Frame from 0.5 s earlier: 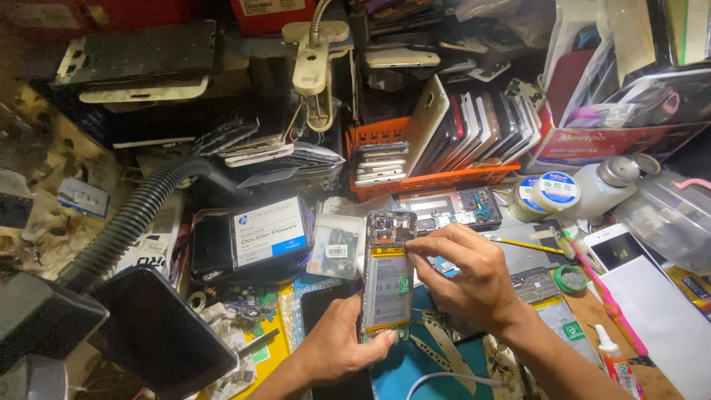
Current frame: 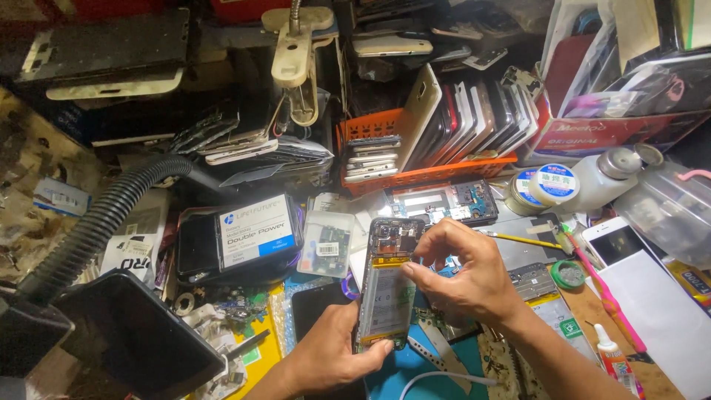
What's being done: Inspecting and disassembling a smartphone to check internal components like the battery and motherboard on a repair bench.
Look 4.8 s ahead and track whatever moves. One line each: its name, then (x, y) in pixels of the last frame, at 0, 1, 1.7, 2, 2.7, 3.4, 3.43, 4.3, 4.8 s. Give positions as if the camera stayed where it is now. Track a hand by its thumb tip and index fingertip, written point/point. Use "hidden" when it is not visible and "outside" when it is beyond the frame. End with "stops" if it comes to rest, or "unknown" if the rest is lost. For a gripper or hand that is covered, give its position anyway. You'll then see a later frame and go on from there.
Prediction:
opened smartphone with exposed battery: (389, 281) (381, 273) (382, 273) (380, 273) (383, 278) (315, 256) (312, 255) (311, 253) (303, 253)
small white plastic case: hidden hidden hidden hidden hidden (386, 268) (386, 268) (411, 268) (418, 239)
left hand: (395, 344)/(399, 312) (390, 335)/(390, 297) (391, 335)/(391, 299) (391, 333)/(390, 296) (396, 344)/(395, 301) (285, 283)/(332, 243) (283, 283)/(329, 242) (277, 277)/(320, 237) (267, 276)/(321, 240)
right hand: (408, 266)/(420, 258) (417, 250)/(410, 239) (426, 246)/(416, 241) (453, 240)/(451, 287) (411, 271)/(412, 256) (423, 241)/(421, 229) (418, 247)/(416, 233) (431, 250)/(423, 233) (464, 218)/(440, 217)

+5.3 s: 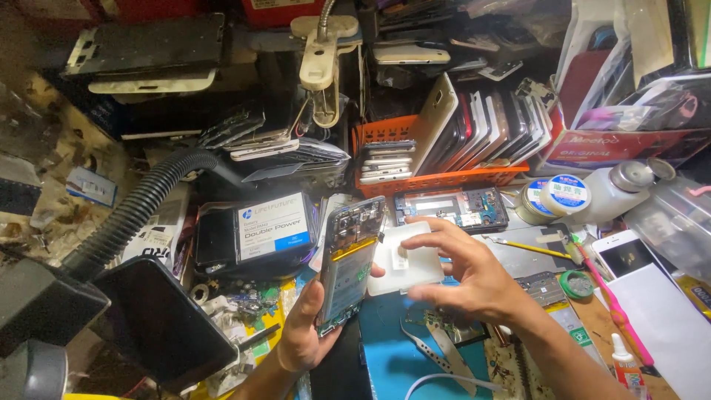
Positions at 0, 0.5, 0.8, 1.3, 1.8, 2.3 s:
opened smartphone with exposed battery: (349, 267) (355, 270) (318, 257) (298, 266) (302, 260) (354, 276)
small white plastic case: (404, 259) (407, 265) (376, 232) (355, 232) (354, 229) (416, 255)
left hand: (313, 282)/(360, 251) (322, 286)/(370, 257) (285, 299)/(336, 249) (272, 311)/(323, 251) (280, 302)/(320, 242) (320, 305)/(375, 269)
right hand: (414, 288)/(404, 251) (405, 301)/(404, 273) (410, 269)/(421, 203) (379, 275)/(393, 220) (433, 237)/(445, 204) (440, 251)/(447, 202)

